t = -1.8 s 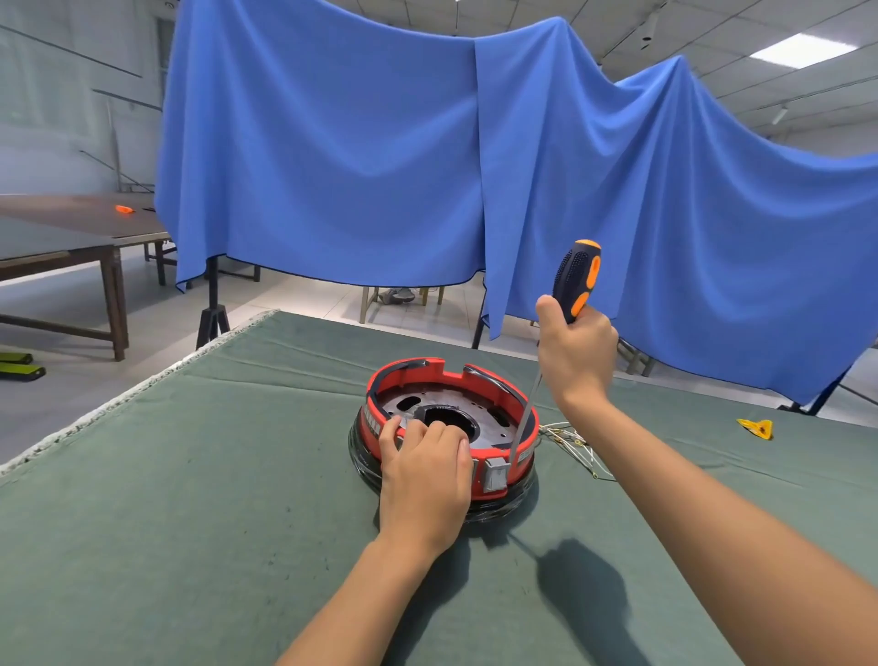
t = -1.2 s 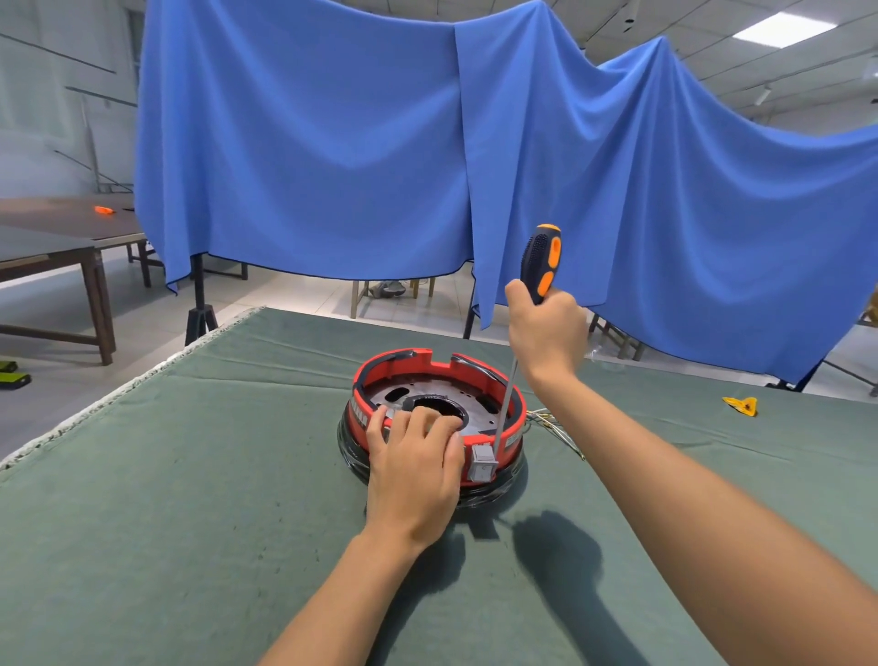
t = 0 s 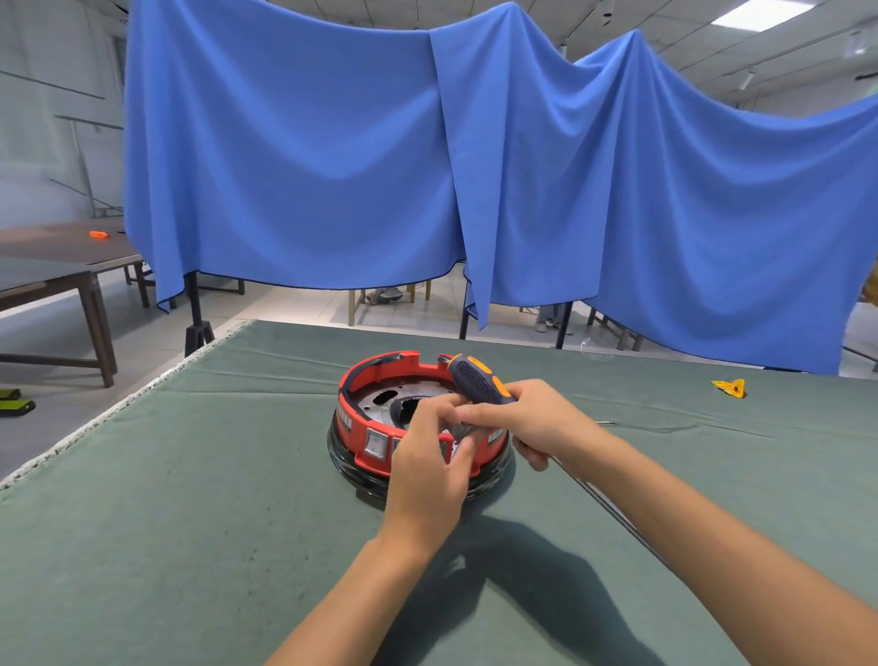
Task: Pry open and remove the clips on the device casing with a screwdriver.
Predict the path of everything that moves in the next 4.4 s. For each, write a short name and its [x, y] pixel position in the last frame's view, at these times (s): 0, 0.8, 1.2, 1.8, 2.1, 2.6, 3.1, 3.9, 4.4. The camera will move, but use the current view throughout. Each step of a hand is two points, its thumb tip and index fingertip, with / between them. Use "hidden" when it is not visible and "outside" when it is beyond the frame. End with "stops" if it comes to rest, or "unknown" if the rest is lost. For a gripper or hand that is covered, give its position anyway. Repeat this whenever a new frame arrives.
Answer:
black and orange screwdriver: [497, 395] [562, 372] [551, 310] [525, 283] [529, 285] [447, 242] [435, 246] [527, 261] [527, 271]
left hand: [472, 429]/[462, 423] [424, 448]/[428, 421] [446, 453]/[445, 419] [453, 442]/[443, 414] [454, 444]/[443, 418] [454, 445]/[440, 419] [457, 443]/[443, 420] [460, 447]/[446, 413] [463, 448]/[444, 413]
right hand: [455, 412]/[476, 424] [537, 369]/[552, 394] [522, 300]/[558, 340] [494, 268]/[529, 309] [497, 273]/[528, 313] [435, 248]/[453, 275] [420, 255]/[440, 273] [499, 262]/[528, 293] [499, 275]/[518, 306]

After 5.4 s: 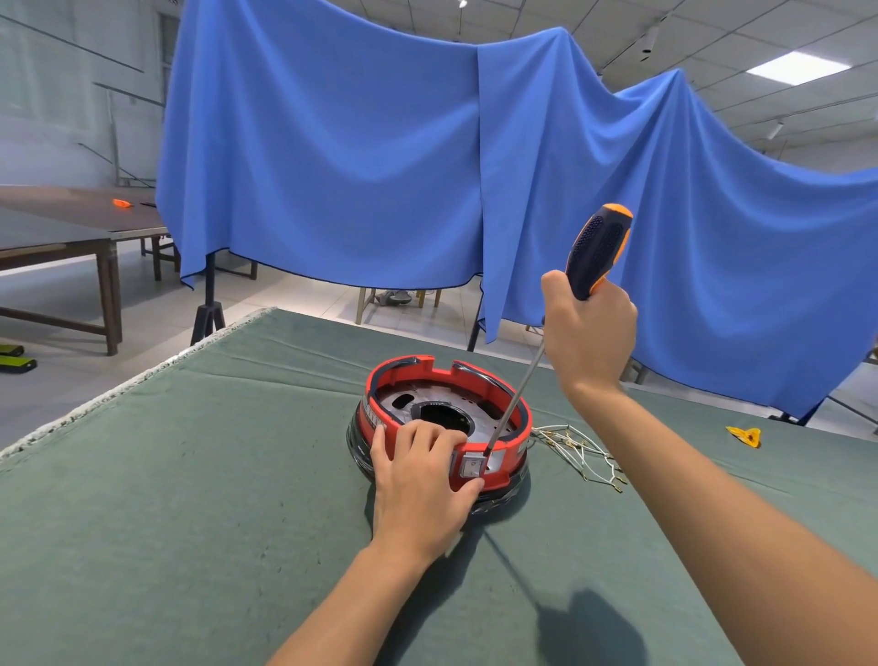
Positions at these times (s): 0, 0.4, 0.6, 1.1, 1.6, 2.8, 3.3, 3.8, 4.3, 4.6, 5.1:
black and orange screwdriver: [583, 282] [547, 304] [574, 314] [657, 420] [628, 471] [629, 467] [640, 478] [638, 478] [607, 447] [590, 431] [674, 422]
left hand: [484, 470]/[468, 430] [485, 470]/[464, 430] [483, 470]/[465, 429] [483, 481]/[467, 429] [467, 493]/[461, 439] [466, 492]/[462, 443] [467, 492]/[462, 443] [469, 489]/[462, 441] [469, 493]/[464, 444] [468, 494]/[462, 448] [478, 494]/[475, 433]
right hand: [553, 281]/[567, 316] [524, 302]/[537, 335] [550, 313]/[554, 345] [656, 400]/[632, 414] [634, 454]/[618, 467] [636, 449]/[606, 463] [652, 461]/[623, 472] [648, 462]/[624, 475] [612, 431]/[592, 448] [584, 417]/[571, 439] [671, 403]/[647, 421]

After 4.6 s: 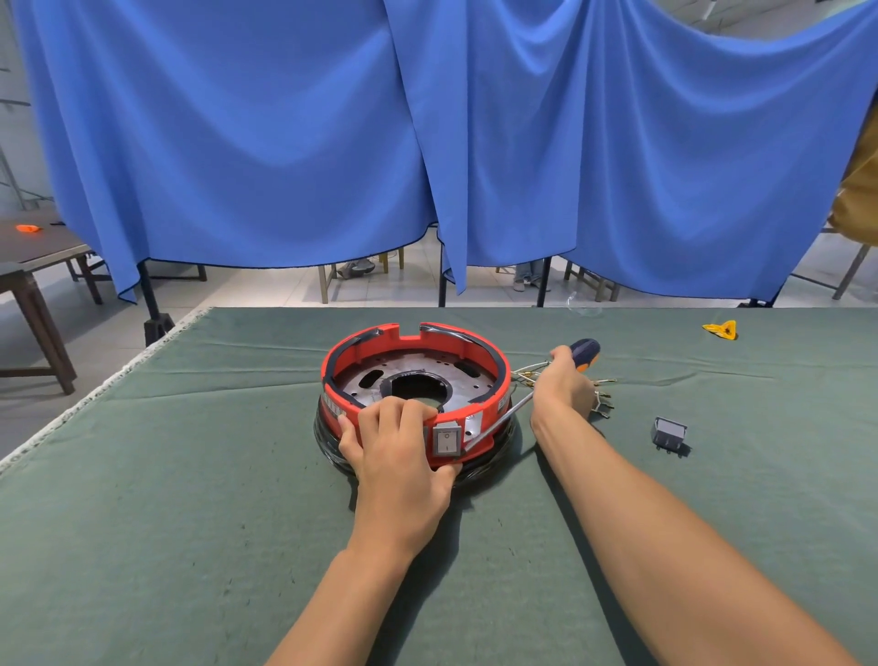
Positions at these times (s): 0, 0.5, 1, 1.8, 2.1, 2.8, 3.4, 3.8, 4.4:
black and orange screwdriver: [568, 364] [651, 336] [576, 234] [388, 206] [361, 230] [523, 244] [507, 376] [597, 380] [540, 266]
small gray square clip: [447, 439] [447, 439] [447, 439] [447, 439] [449, 443] [462, 431] [480, 413] hidden hidden
left hand: [450, 462]/[433, 416] [459, 460]/[443, 398] [455, 462]/[432, 410] [465, 445]/[430, 405] [481, 464]/[437, 423] [482, 439]/[464, 411] [489, 435]/[457, 383] [396, 451]/[390, 398] [462, 460]/[452, 407]
right hand: [559, 351]/[550, 377] [644, 316]/[624, 341] [544, 207]/[532, 271] [366, 197]/[411, 238] [340, 235]/[380, 253] [492, 257]/[505, 282] [458, 410]/[472, 412] [590, 404]/[599, 407] [512, 262]/[544, 310]

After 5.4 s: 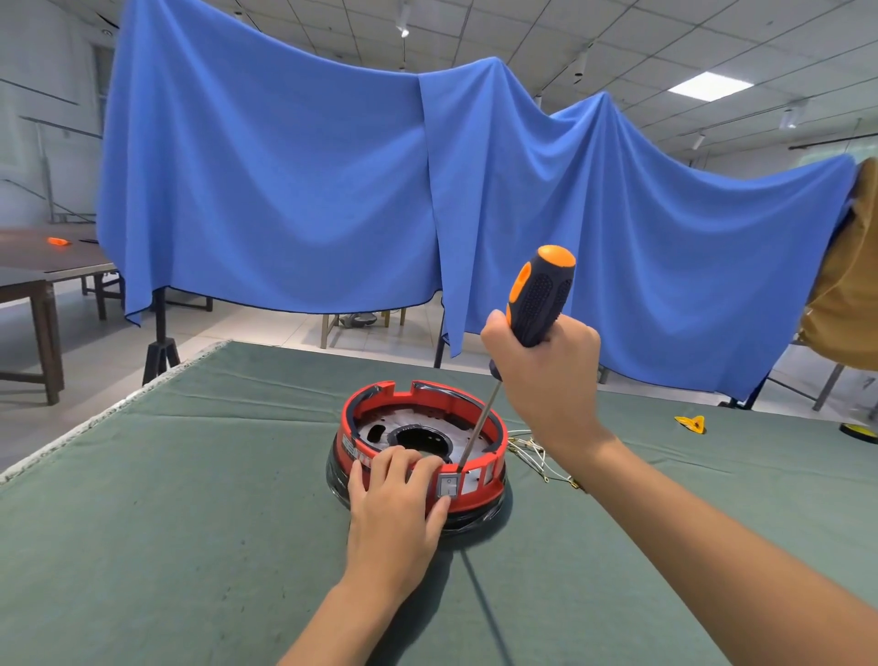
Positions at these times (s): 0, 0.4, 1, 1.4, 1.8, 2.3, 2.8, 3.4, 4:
black and orange screwdriver: [528, 330] [552, 340] [510, 283] [488, 280] [525, 304] [489, 292] [462, 278] [520, 288] [635, 458]
left hand: [447, 495]/[440, 460] [469, 497]/[447, 461] [464, 507]/[442, 457] [463, 505]/[441, 458] [460, 502]/[439, 454] [458, 501]/[437, 455] [453, 500]/[432, 454] stops
right hand: [501, 316]/[524, 357] [518, 327]/[535, 370] [488, 283]/[497, 317] [464, 283]/[480, 316] [492, 296]/[508, 331] [462, 293]/[488, 325] [444, 284]/[459, 305] [496, 285]/[495, 318] [643, 430]/[616, 441]

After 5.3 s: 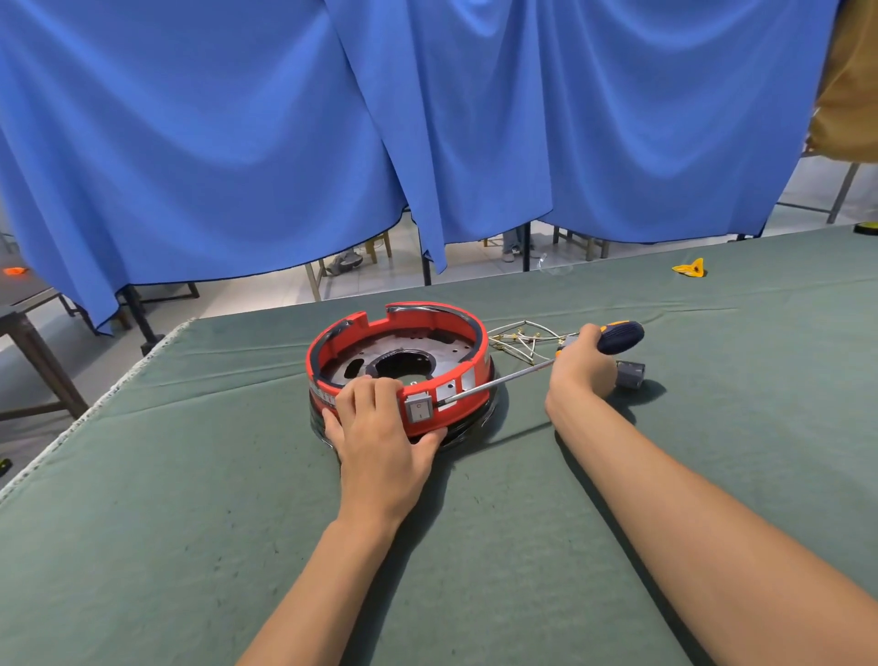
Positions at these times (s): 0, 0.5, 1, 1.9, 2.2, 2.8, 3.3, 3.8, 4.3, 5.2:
black and orange screwdriver: [587, 347] [568, 337] [605, 350] [577, 334] [564, 330] [577, 281] [463, 174] [364, 198] [294, 221] [318, 197]
right hand: [594, 332]/[565, 351] [567, 319]/[549, 341] [611, 328]/[582, 347] [579, 320]/[557, 341] [564, 314]/[553, 337] [577, 258]/[547, 290] [426, 136]/[441, 217] [322, 178]/[379, 233] [286, 231]/[311, 244] [293, 206]/[338, 225]

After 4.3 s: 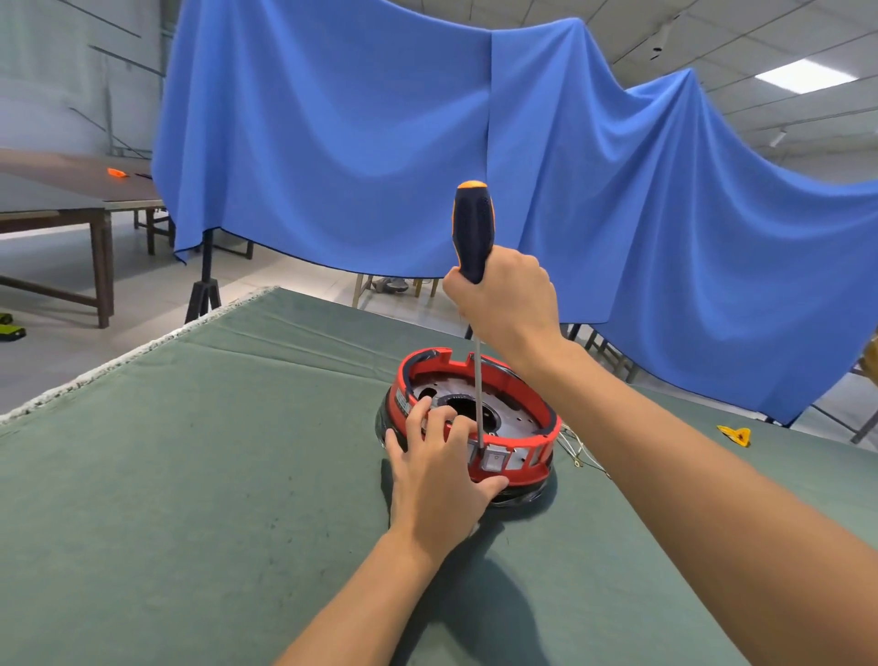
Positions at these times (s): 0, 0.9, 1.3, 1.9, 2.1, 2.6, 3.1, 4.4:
black and orange screwdriver: [473, 265] [514, 260] [503, 273] [442, 290] [427, 311] [435, 298] [394, 304] [432, 297]
left hand: [504, 487]/[470, 441] [500, 479]/[473, 420] [497, 478]/[472, 419] [495, 484]/[466, 422] [499, 481]/[468, 427] [498, 483]/[470, 426] stops
right hand: [460, 269]/[480, 288] [489, 257]/[519, 287] [480, 267]/[510, 296] [423, 292]/[453, 305] [413, 314]/[441, 325] [415, 300]/[449, 312] [383, 311]/[411, 316] [415, 301]/[448, 309]

